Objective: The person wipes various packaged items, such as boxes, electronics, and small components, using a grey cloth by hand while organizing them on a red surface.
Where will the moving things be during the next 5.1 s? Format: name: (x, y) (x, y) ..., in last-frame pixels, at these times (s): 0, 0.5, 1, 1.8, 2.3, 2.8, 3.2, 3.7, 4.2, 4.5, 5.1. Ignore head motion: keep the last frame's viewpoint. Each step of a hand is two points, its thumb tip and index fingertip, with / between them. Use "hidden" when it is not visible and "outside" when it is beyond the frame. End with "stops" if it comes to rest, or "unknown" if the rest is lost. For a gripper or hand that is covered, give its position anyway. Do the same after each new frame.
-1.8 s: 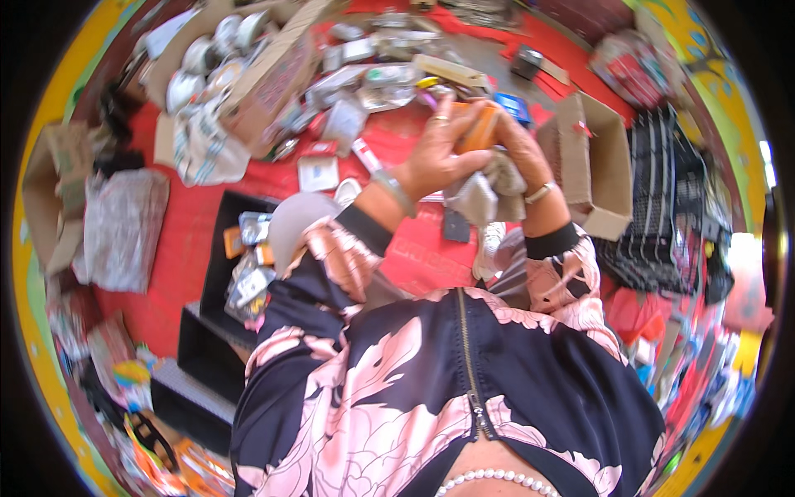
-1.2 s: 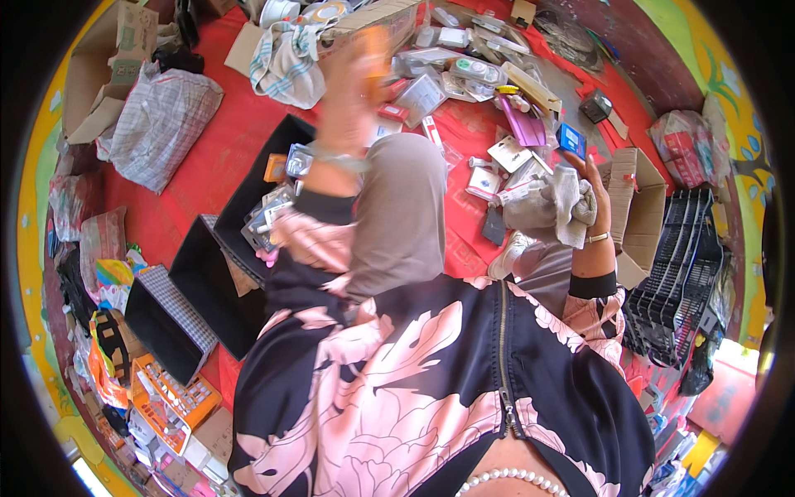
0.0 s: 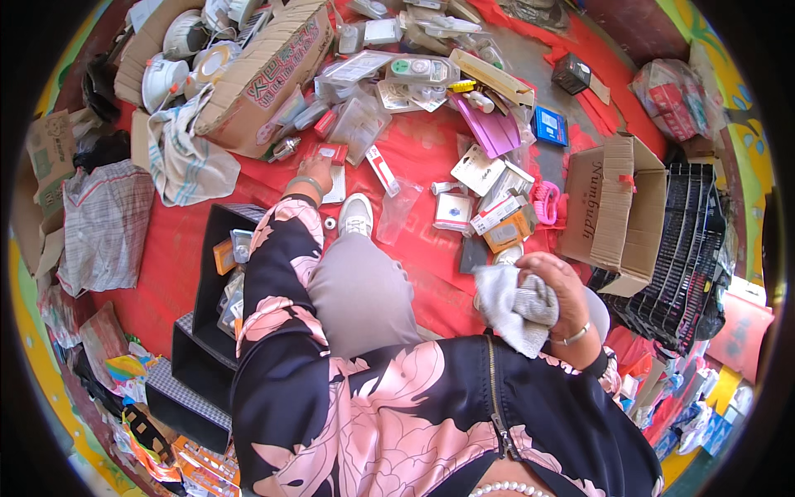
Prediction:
grey cloth: (517, 308) (526, 268) (540, 280) (490, 251) (558, 157) (642, 205) (556, 183) (564, 196) (560, 256) (565, 262) (571, 263)
small red product box: (330, 154) (342, 152) (337, 139) (461, 188) (547, 233) (551, 194) (537, 175) (546, 189) (545, 198) (553, 200) (552, 218)
left hand: (328, 173)/(329, 159) (340, 160)/(336, 147) (299, 124)/(345, 113) (526, 234)/(537, 172) (530, 169)/(564, 183) (540, 151)/(545, 146) (508, 135)/(556, 139) (504, 136)/(546, 136) (508, 147)/(540, 144) (503, 145)/(538, 143) (546, 172)/(560, 162)
right hand: (536, 263)/(522, 265) (543, 228)/(530, 233) (594, 232)/(553, 232) (530, 222)/(539, 177) (623, 140)/(613, 129) (689, 196)/(685, 163) (556, 183)/(568, 142) (596, 164)/(600, 133) (548, 229)/(547, 172) (564, 217)/(546, 189) (578, 208)/(564, 208)

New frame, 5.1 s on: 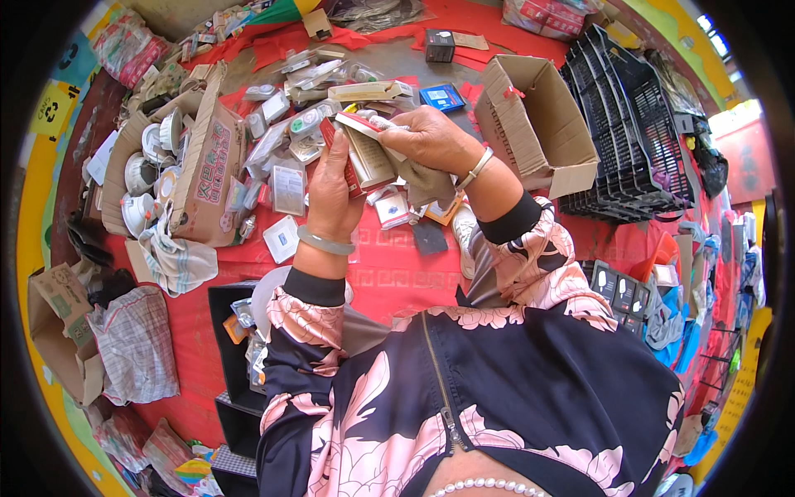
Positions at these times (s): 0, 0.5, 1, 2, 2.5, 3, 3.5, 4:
grey cloth: (422, 178) (435, 179) (425, 185) hidden hidden (404, 183) (405, 183) hidden
small red product box: (358, 155) (363, 158) (359, 153) (332, 149) (343, 144) (329, 140) (328, 141) (343, 145)
cream plastic device: (369, 158) (374, 161) (376, 173) (360, 146) (364, 141) (390, 106) (389, 104) (351, 142)
left hand: (335, 133)/(358, 120) (352, 147)/(361, 126) (370, 159)/(364, 128) (332, 163)/(347, 122) (352, 169)/(346, 120) (317, 156)/(322, 113) (316, 158)/(318, 111) (314, 140)/(342, 113)
right hand: (382, 136)/(391, 146) (391, 136)/(398, 144) (376, 148)/(388, 145) (377, 138)/(372, 123) (361, 161)/(379, 129) (408, 103)/(381, 95) (405, 102)/(380, 93) (355, 163)/(369, 123)

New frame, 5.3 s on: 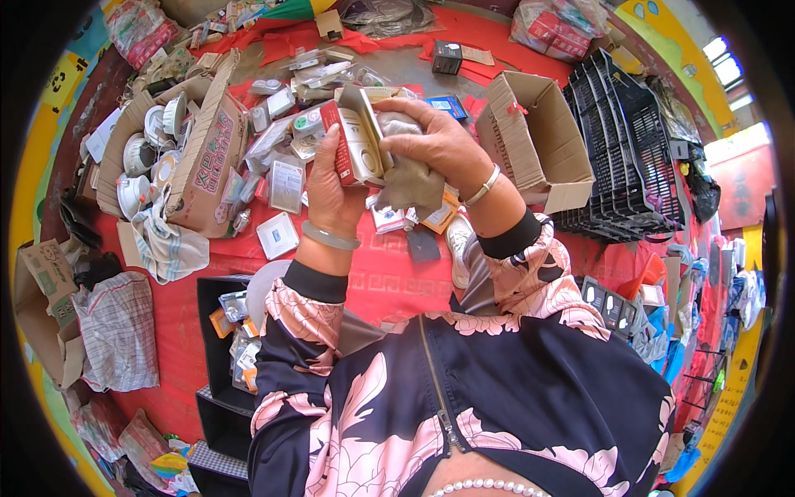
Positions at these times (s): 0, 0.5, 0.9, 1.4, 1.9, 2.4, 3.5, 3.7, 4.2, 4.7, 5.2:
grey cloth: (410, 174) (395, 160) (395, 148) (406, 155) (399, 167) (398, 175) (410, 189) (405, 180) (439, 158) (432, 179) (436, 180)
small red product box: (354, 140) (339, 141) (352, 147) (361, 150) (362, 158) (360, 156) (366, 170) (368, 161) (359, 137) (381, 155) (383, 158)
cream plastic device: (361, 145) (334, 143) (359, 145) (364, 152) (356, 159) hidden hidden hidden hidden hidden hidden
left hand: (327, 130)/(353, 116) (303, 134)/(338, 109) (316, 129)/(337, 116) (316, 130)/(344, 110) (314, 131)/(346, 109) (312, 132)/(357, 112) (345, 134)/(373, 122) (376, 148)/(386, 124) (385, 170)/(364, 121) (379, 182)/(372, 124) (381, 182)/(375, 127)
right hand: (385, 146)/(377, 111) (373, 175)/(361, 119) (381, 180)/(372, 93) (391, 189)/(381, 92) (391, 206)/(368, 105) (395, 209)/(360, 123) (391, 204)/(369, 121) (387, 201)/(375, 113) (423, 151)/(411, 103) (412, 159)/(400, 124) (414, 160)/(400, 127)

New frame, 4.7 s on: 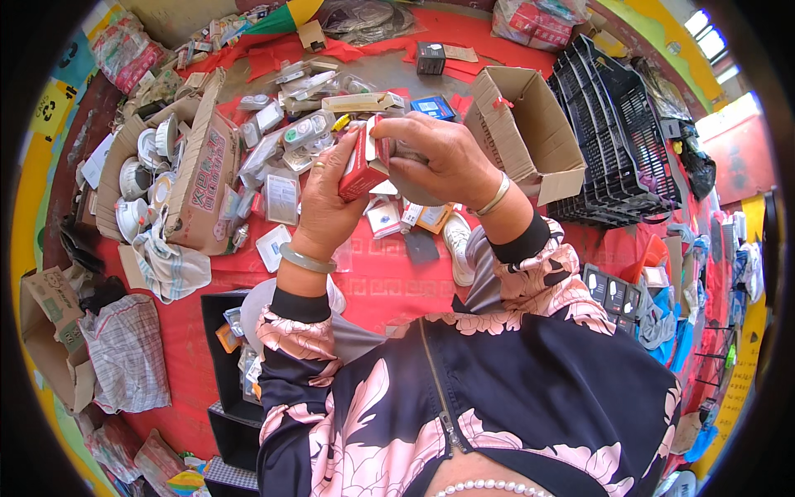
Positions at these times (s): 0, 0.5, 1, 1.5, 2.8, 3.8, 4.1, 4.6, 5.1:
grey cloth: (416, 180) (419, 181) (410, 185) (404, 161) (457, 139) (433, 214) (379, 195) (320, 333) (394, 229)
small red product box: (365, 162) (367, 164) (362, 161) (363, 165) (365, 158) (242, 385) (234, 384) (289, 372) (405, 337)
left hand: (366, 188)/(354, 132) (368, 188)/(356, 134) (362, 178)/(350, 130) (363, 181)/(351, 136) (361, 181)/(351, 130) (236, 384)/(238, 374) (232, 386)/(231, 367) (368, 359)/(337, 290) (407, 357)/(388, 289)
right hand: (394, 162)/(379, 129) (397, 164)/(380, 132) (391, 157)/(367, 115) (391, 159)/(373, 117) (393, 157)/(368, 118) (424, 180)/(403, 164) (386, 143)/(359, 129) (332, 343)/(290, 321) (372, 208)/(368, 209)

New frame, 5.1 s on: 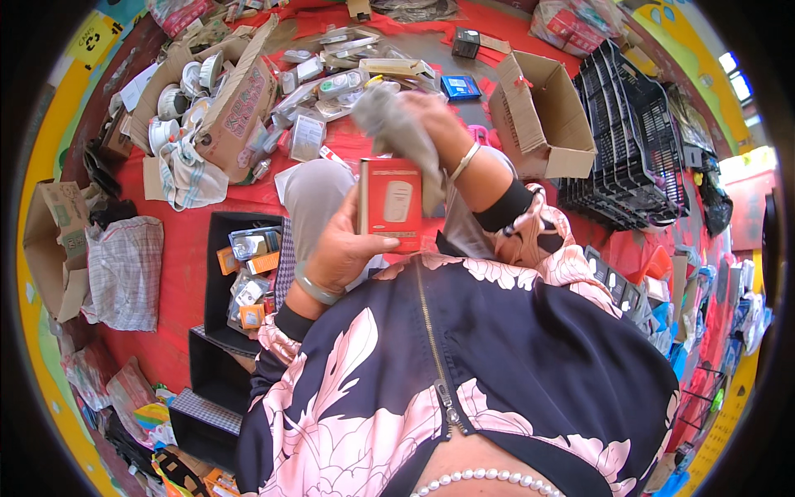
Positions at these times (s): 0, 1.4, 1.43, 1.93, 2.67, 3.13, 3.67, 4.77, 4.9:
grey cloth: (400, 134) (441, 152) (444, 152) (443, 150) (420, 146) (414, 146) (415, 150) (424, 164) (409, 161)
small red product box: (391, 205) (251, 304) (252, 311) (253, 318) (254, 327) stops
blue and white set-top box: (284, 184) (284, 184) (284, 184) (284, 184) (292, 185) (292, 180) (260, 131) (236, 153) (260, 129)
left hand: (391, 235)/(385, 175) (236, 292)/(238, 287) (239, 303)/(238, 298) (223, 280)/(226, 281) (310, 191)/(274, 189) (311, 183)/(278, 185) (231, 145)/(263, 118) (217, 173)/(241, 146) (263, 151)/(252, 125)
right hand: (384, 110)/(381, 116) (443, 119)/(435, 123) (446, 120)/(437, 125) (447, 122)/(434, 126) (427, 132)/(423, 140) (419, 132)/(416, 143) (416, 132)/(407, 141) (421, 144)/(412, 139) (414, 154)/(395, 135)

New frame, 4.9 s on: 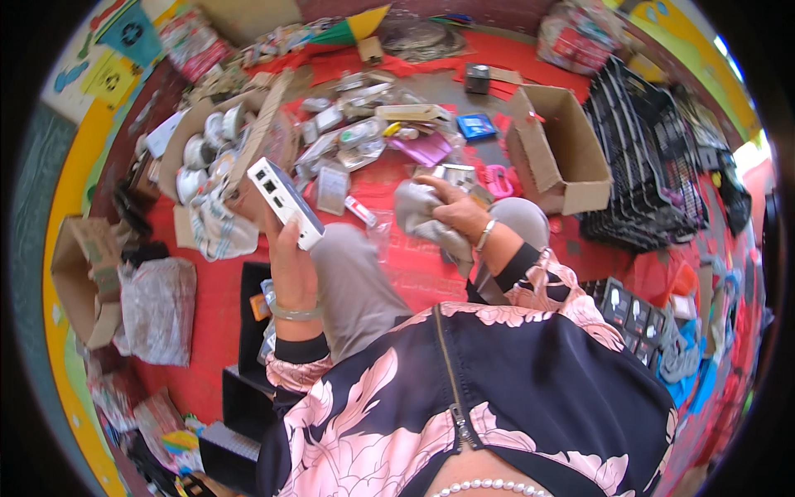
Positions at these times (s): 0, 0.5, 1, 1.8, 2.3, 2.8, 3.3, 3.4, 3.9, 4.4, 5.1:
grey cloth: (429, 217) (459, 227) (489, 205) (484, 167) (477, 171) (490, 201) (494, 155) (471, 166) (460, 187) (465, 104) (432, 125)
blue and white set-top box: (284, 203) (421, 166) (483, 130) (487, 138) (488, 129) stops
white mobile gamepad box: (458, 175) (458, 175) (458, 175) (458, 175) (458, 175) (460, 195) (431, 111) (403, 117) (361, 135) (390, 146) (429, 185)
left hand: (289, 222)/(277, 193) (431, 210)/(399, 147) (399, 164)/(399, 161) (416, 173)/(424, 178) (405, 171)/(412, 173) (413, 192)/(420, 195) (408, 157)/(410, 150) (393, 148)/(398, 137) (349, 154)/(347, 140) (376, 157)/(374, 142) (407, 179)/(414, 166)
right hand: (433, 210)/(414, 192) (430, 187)/(432, 192) (480, 168)/(487, 161) (489, 143)/(491, 152) (476, 153)/(477, 156) (477, 196)/(477, 192) (473, 123)/(464, 127) (449, 130)/(437, 133) (443, 156)/(439, 163) (499, 91)/(484, 83) (439, 117)/(442, 116)

